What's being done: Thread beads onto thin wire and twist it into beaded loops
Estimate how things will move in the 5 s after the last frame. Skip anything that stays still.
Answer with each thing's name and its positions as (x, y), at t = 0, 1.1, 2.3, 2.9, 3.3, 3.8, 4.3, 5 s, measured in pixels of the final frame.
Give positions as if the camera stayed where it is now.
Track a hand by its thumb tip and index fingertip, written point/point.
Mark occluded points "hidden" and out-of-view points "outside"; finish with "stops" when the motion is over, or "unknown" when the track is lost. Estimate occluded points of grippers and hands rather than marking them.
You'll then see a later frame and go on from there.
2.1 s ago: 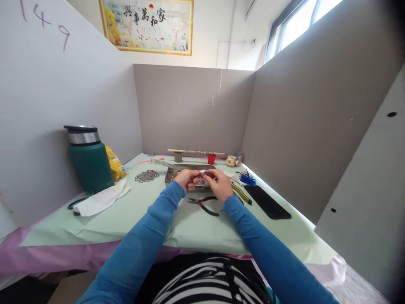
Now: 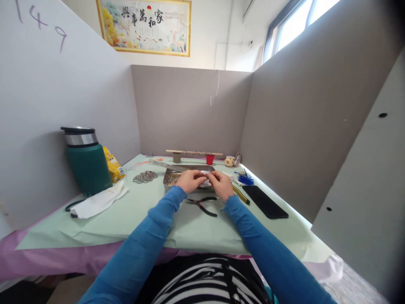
black-handled pliers: (201, 203) (201, 203) (209, 190) (208, 183) stops
thin wire with beads: (206, 174) (190, 167) (197, 170) (201, 171) (201, 171) stops
left hand: (206, 178)/(207, 179) (191, 163)/(192, 166) (198, 165)/(200, 170) (200, 168)/(201, 176) (200, 167)/(202, 178) (201, 171)/(203, 177) (203, 172)/(206, 178) (203, 173)/(206, 179)
right hand: (209, 174)/(209, 180) (197, 214)/(198, 202) (209, 181)/(205, 184) (206, 183)/(205, 191) (207, 183)/(206, 189) (208, 182)/(207, 187) stops

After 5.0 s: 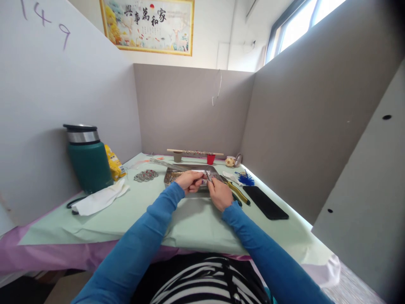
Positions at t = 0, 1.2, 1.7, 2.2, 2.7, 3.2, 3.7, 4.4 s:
black-handled pliers: (211, 182) (208, 189) (211, 181) (211, 181) (213, 181) (211, 181) (210, 181) (210, 190)
left hand: (204, 173)/(206, 178) (205, 171)/(205, 177) (205, 171)/(204, 177) (208, 174)/(205, 175) (205, 170)/(206, 173) (208, 173)/(205, 175) (208, 173)/(205, 176) (205, 183)/(204, 188)
right hand: (209, 181)/(208, 186) (207, 181)/(204, 188) (209, 181)/(208, 186) (209, 182)/(209, 186) (211, 179)/(209, 185) (210, 180)/(209, 185) (210, 181)/(209, 185) (206, 188)/(206, 197)

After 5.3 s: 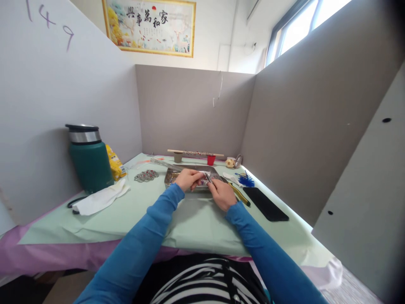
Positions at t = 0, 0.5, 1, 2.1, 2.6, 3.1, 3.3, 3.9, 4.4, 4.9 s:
black-handled pliers: (211, 182) (212, 182) (211, 182) (210, 182) (210, 181) (210, 181) (210, 181) (210, 181) (210, 181) (221, 177)
left hand: (205, 173)/(204, 180) (206, 174)/(202, 183) (206, 174)/(202, 184) (202, 168)/(204, 173) (205, 170)/(204, 178) (203, 171)/(204, 176) (204, 171)/(204, 177) (203, 171)/(204, 176) (199, 169)/(204, 171) (202, 172)/(205, 171)
right hand: (209, 183)/(209, 187) (211, 182)/(212, 187) (210, 183)/(210, 186) (208, 182)/(209, 186) (209, 182)/(209, 186) (209, 182)/(209, 186) (208, 182)/(209, 186) (208, 182)/(209, 186) (208, 183)/(209, 185) (215, 177)/(213, 179)

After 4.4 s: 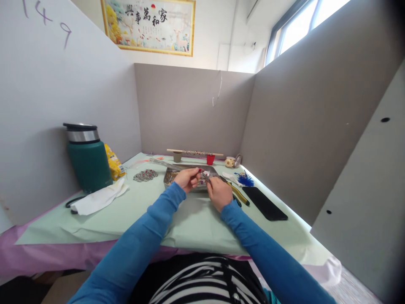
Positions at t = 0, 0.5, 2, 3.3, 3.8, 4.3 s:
black-handled pliers: (209, 181) (220, 176) (221, 175) (222, 176) (220, 176) (218, 177)
thin wire with beads: (201, 170) (202, 169) (209, 173) (213, 173) (210, 174) (209, 174)
left hand: (199, 169)/(204, 170) (202, 172)/(205, 170) (206, 170)/(202, 174) (199, 182)/(192, 169) (202, 174)/(198, 169) (210, 180)/(210, 177)
right hand: (207, 182)/(208, 184) (214, 176)/(212, 179) (218, 172)/(215, 172) (217, 173)/(215, 173) (214, 174)/(212, 175) (212, 175)/(210, 177)

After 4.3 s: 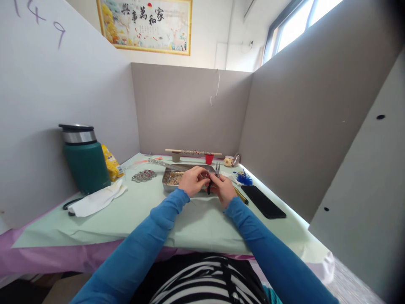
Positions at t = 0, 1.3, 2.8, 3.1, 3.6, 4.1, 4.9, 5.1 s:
black-handled pliers: (216, 177) (209, 178) (208, 178) (208, 178) (215, 177) (213, 179) stops
left hand: (208, 180)/(209, 176) (202, 170)/(203, 170) (201, 171)/(202, 171) (200, 171)/(201, 171) (203, 174)/(202, 172) (200, 176)/(200, 177) (186, 198)/(190, 199) (188, 199)/(191, 200)

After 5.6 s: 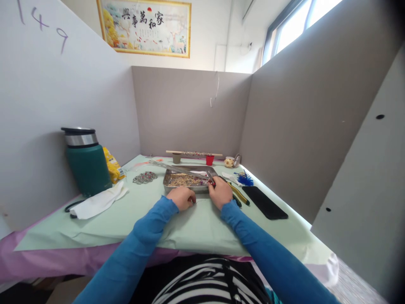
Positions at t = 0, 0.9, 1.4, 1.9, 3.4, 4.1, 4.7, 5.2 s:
thin wire with beads: (208, 182) (199, 173) (199, 171) (201, 170) (203, 174) (203, 184) (199, 176) (202, 176)
left hand: (191, 204)/(195, 203) (200, 173)/(201, 172) (198, 173)/(201, 170) (200, 172)/(201, 168) (203, 173)/(206, 176) (203, 188)/(206, 190) (199, 176)/(200, 178) (202, 180)/(204, 181)
right hand: (210, 183)/(210, 182) (210, 179)/(209, 183) (211, 179)/(210, 182) (209, 181)/(207, 182) (208, 180)/(208, 187) (202, 189)/(202, 195) (209, 181)/(208, 185) (208, 184)/(208, 184)

